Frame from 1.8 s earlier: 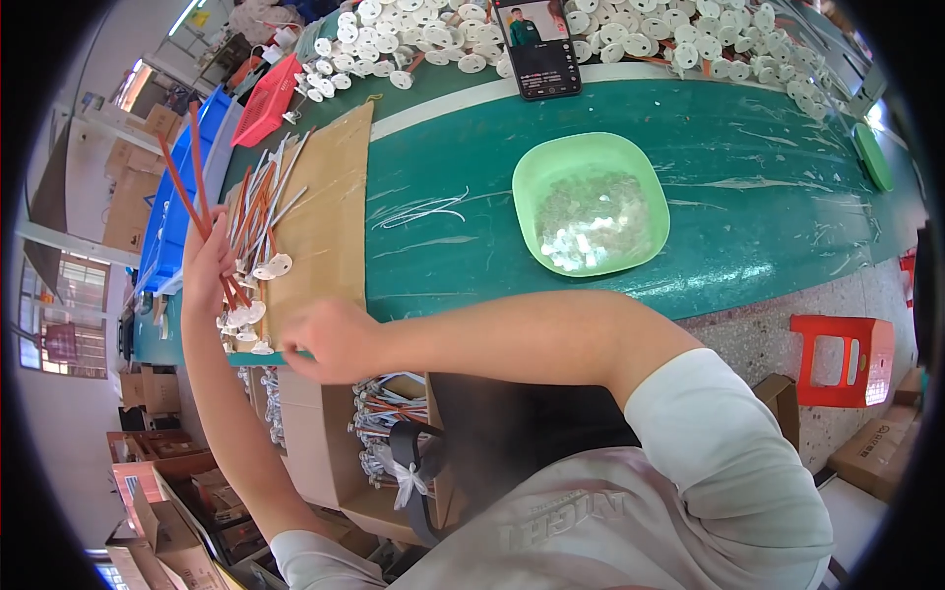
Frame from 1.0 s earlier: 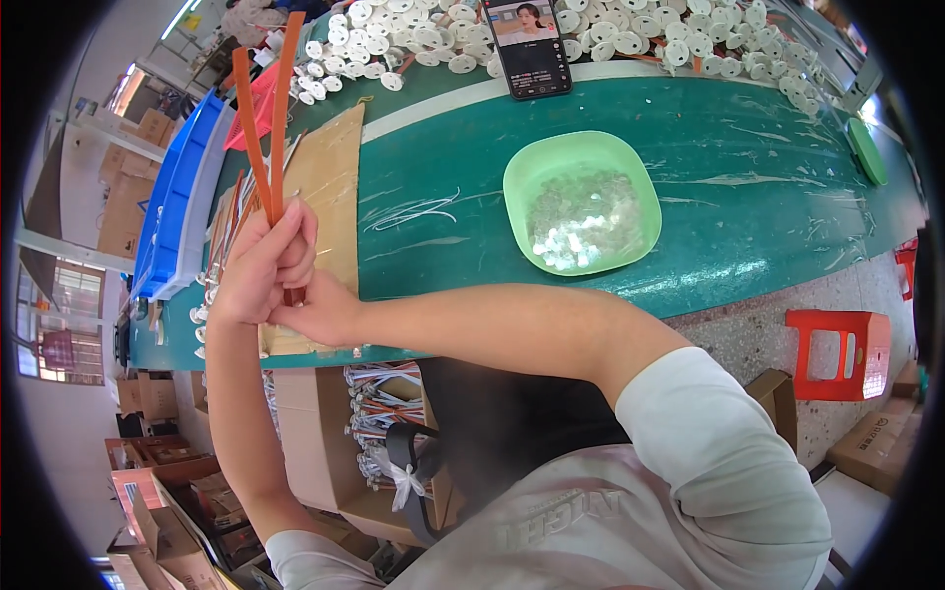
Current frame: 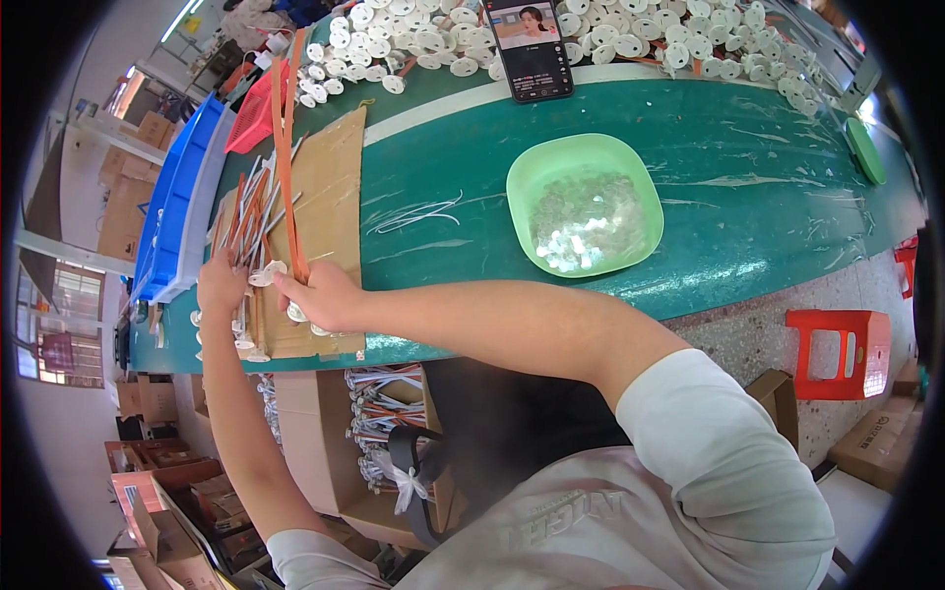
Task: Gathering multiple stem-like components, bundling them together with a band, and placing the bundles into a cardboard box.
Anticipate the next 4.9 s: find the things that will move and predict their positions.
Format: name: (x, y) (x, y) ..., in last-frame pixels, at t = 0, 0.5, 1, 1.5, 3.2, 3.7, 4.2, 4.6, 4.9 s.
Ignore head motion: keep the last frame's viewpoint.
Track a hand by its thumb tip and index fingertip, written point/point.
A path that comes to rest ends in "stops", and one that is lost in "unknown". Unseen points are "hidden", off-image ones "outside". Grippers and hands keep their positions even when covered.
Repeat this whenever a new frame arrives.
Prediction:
bundle of orange and white strips with round white caps: (289, 221) (283, 216) (314, 239) (322, 233) (326, 238) (314, 240) (313, 244) (308, 227) (302, 226)
left hand: (241, 264)/(234, 258) (228, 242)/(227, 249) (253, 265)/(260, 278) (238, 258)/(239, 255) (236, 229)/(237, 233) (292, 249)/(292, 252) (276, 221)/(292, 228) (297, 224)/(305, 230) (331, 234)/(322, 218)
right hand: (275, 277)/(289, 310) (274, 282)/(292, 315) (272, 267)/(283, 284) (288, 269)/(290, 288) (290, 268)/(281, 280) (287, 268)/(284, 270) (285, 287)/(286, 284) (286, 272)/(285, 252) (287, 269)/(288, 267)

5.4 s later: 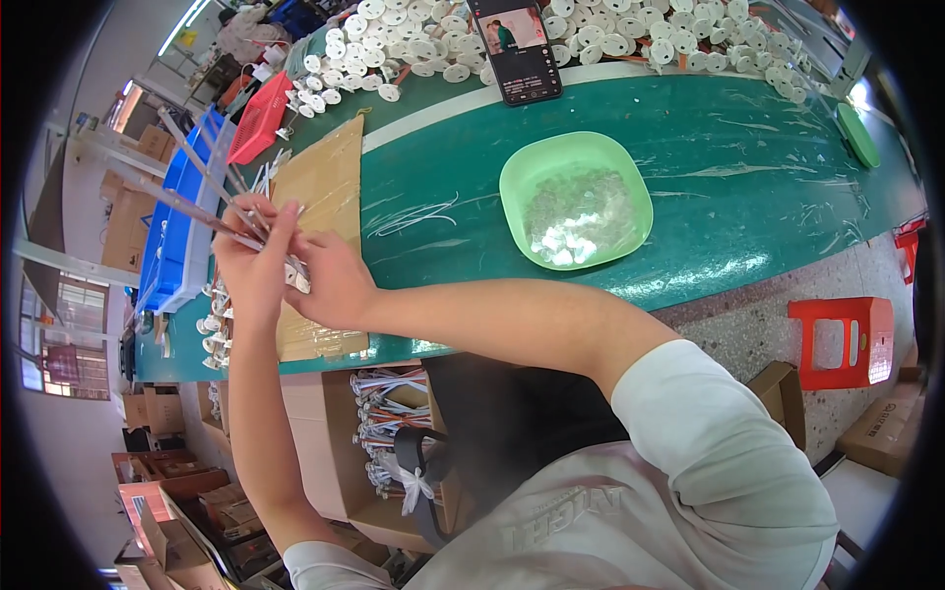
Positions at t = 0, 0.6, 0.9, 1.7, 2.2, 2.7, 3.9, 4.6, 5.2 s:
bundle of orange and white strips with round white caps: (244, 229) (219, 242) (243, 229) (318, 219) (297, 231) (287, 232) (307, 223) (303, 219) (297, 241)
left hand: (288, 205)/(274, 213) (220, 197)/(233, 216) (271, 185)/(279, 204) (198, 296)/(190, 293) (246, 249)/(240, 244) (224, 263)/(220, 254) (252, 264)/(246, 260) (250, 247)/(242, 248) (228, 278)/(225, 270)
right hand: (289, 288)/(288, 248) (292, 298)/(284, 261) (284, 291)/(289, 274) (297, 256)/(309, 279) (288, 268)/(303, 285) (290, 271)/(300, 280) (292, 271)/(305, 285) (294, 271)/(308, 283) (289, 283)/(303, 290)

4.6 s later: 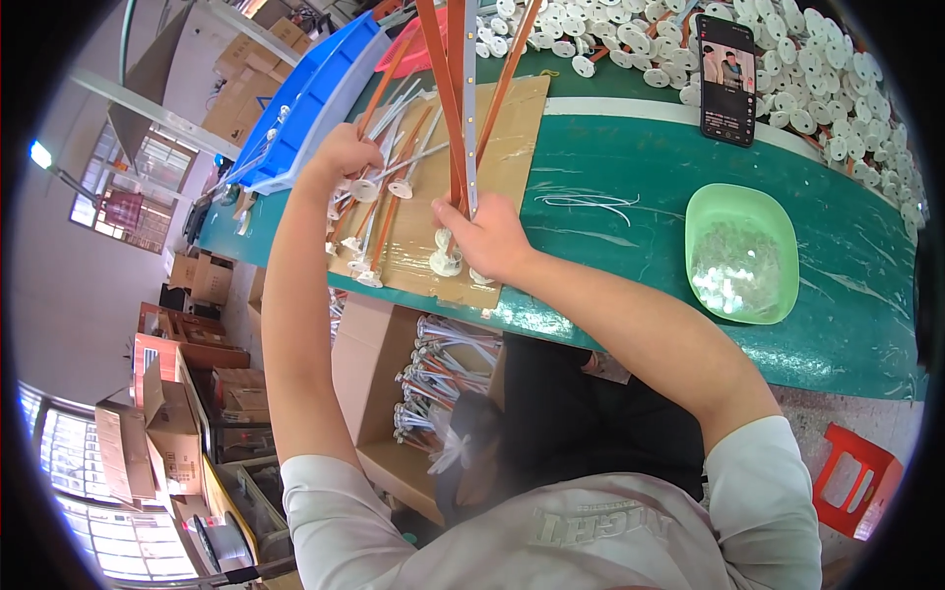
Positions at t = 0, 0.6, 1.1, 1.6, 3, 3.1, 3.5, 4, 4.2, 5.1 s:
bundle of orange and white strips with round white caps: (464, 155) (448, 175) (428, 153) (408, 158) (701, 412) (697, 400) (581, 405) (589, 433) (592, 440) (597, 475)
left hand: (381, 162)/(370, 159) (341, 184)/(339, 175) (329, 168)/(323, 159) (263, 162)/(260, 173) (549, 405)/(571, 406) (567, 408)/(575, 419) (624, 415)/(609, 386) (632, 424)/(625, 393) (630, 419)/(622, 389) (636, 469)/(627, 446)
right hand: (437, 204)/(444, 220) (426, 214)/(434, 225) (428, 205)/(434, 224) (412, 227)/(437, 271) (649, 419)/(646, 429) (634, 422)/(633, 421) (606, 418)/(607, 393) (573, 459)/(594, 392) (565, 479)/(585, 421) (598, 504)/(595, 486)

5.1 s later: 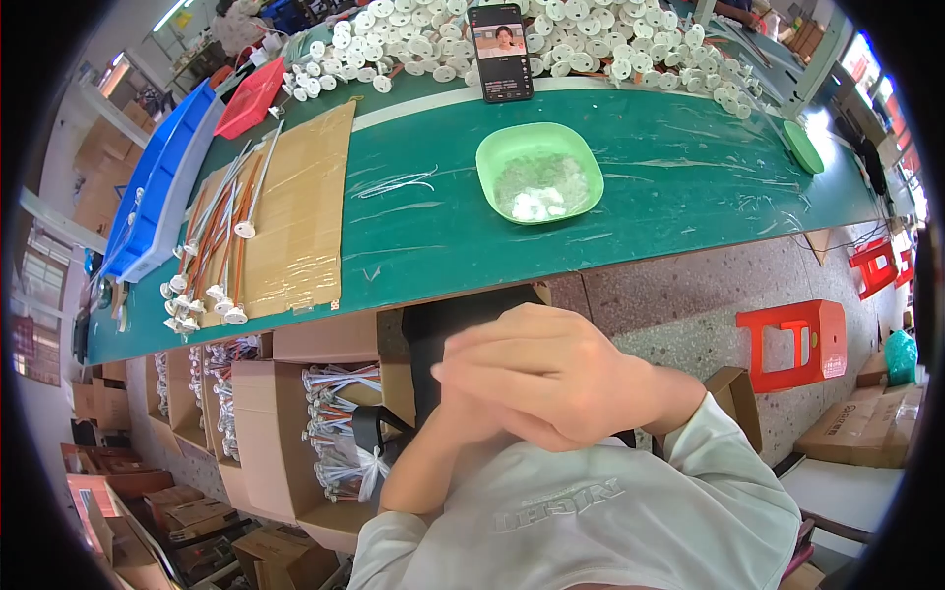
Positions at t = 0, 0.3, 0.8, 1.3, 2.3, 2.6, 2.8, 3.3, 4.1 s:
bundle of orange and white strips with round white caps: (480, 391) (482, 391) (478, 405) (547, 349) (501, 358) (417, 360) (414, 360) (407, 358) (444, 372)
white twist tie: hidden hidden hidden hidden hidden hidden hidden (408, 181) (438, 250)
left hand: (526, 384)/(506, 367) (543, 382)/(522, 369) (544, 392)/(513, 409) (508, 390)/(394, 296) (489, 384)/(527, 366) (415, 387)/(448, 381) (410, 372)/(439, 375) (400, 373)/(430, 373) (434, 391)/(469, 368)
right hand: (485, 403)/(465, 378) (474, 382)/(451, 330) (503, 421)/(480, 354) (505, 358)/(501, 365) (462, 383)/(457, 368) (405, 329)/(421, 322) (419, 156)/(423, 152) (418, 164)/(415, 158) (481, 270)/(477, 271)

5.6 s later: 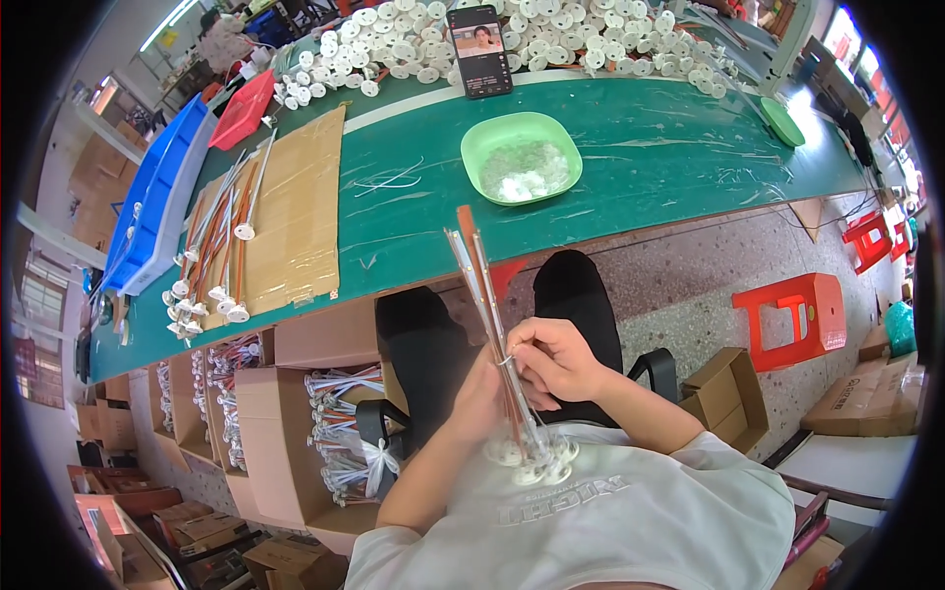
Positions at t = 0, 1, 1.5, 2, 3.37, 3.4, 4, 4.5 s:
bundle of orange and white strips with round white caps: (502, 357) (503, 353) (498, 353) (519, 354) (497, 352) (498, 352) (527, 358) (518, 352)
white twist tie: (505, 360) (507, 361) (506, 369) (526, 377) (512, 383) (511, 383) (523, 385) hidden
left hand: (490, 357)/(528, 351) (502, 369)/(529, 348) (481, 352)/(516, 364) (511, 368)/(537, 365) (501, 369)/(514, 359) (501, 369)/(515, 358) (522, 381)/(525, 374) (517, 376)/(520, 373)
right hand: (518, 351)/(510, 354) (516, 360)/(520, 355) (530, 373)/(527, 367) (527, 385)/(530, 375) (519, 373)/(519, 366) (517, 380)/(518, 374) (534, 371)/(533, 391) (534, 373)/(531, 367)

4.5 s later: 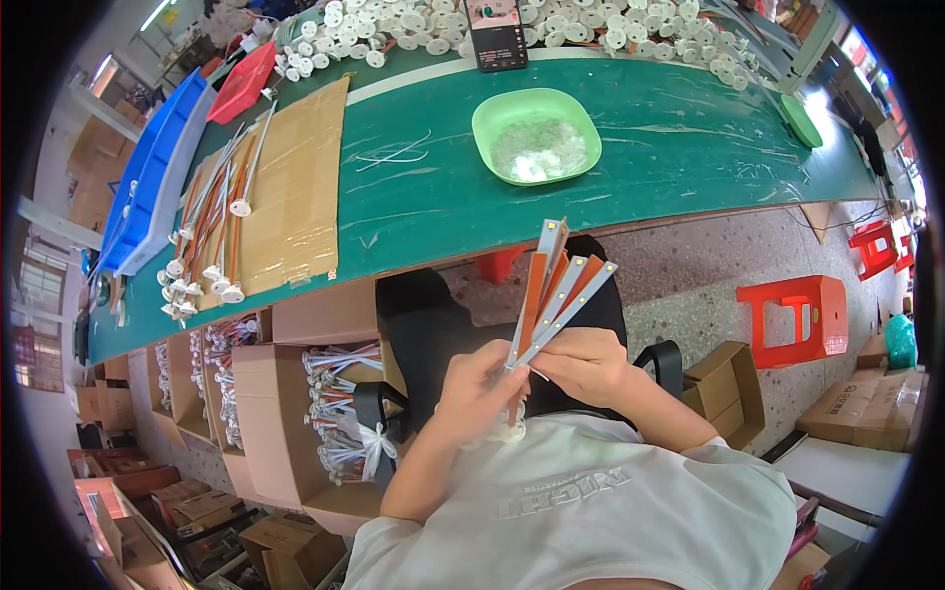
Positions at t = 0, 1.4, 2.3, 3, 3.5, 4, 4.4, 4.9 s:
bundle of orange and white strips with round white caps: (529, 342) (468, 363) (322, 490) (381, 475) (351, 472) (351, 472) hidden hidden
small bunch of orange and white strips with round white caps: hidden hidden hidden hidden (193, 211) (193, 211) (202, 194) (172, 184)
left hand: (524, 366)/(527, 362) (464, 386)/(475, 362) (321, 483)/(328, 481) (390, 468)/(392, 479) (344, 452)/(334, 453) (155, 261)/(145, 260) (205, 216)/(198, 217) (183, 193)/(182, 182)
right hand: (542, 363)/(540, 358) (489, 373)/(484, 386) (366, 188)/(369, 181) (401, 120)/(404, 130) (319, 295)/(324, 288) (321, 361)/(319, 353) (324, 368)/(323, 362) (319, 365)/(321, 362)

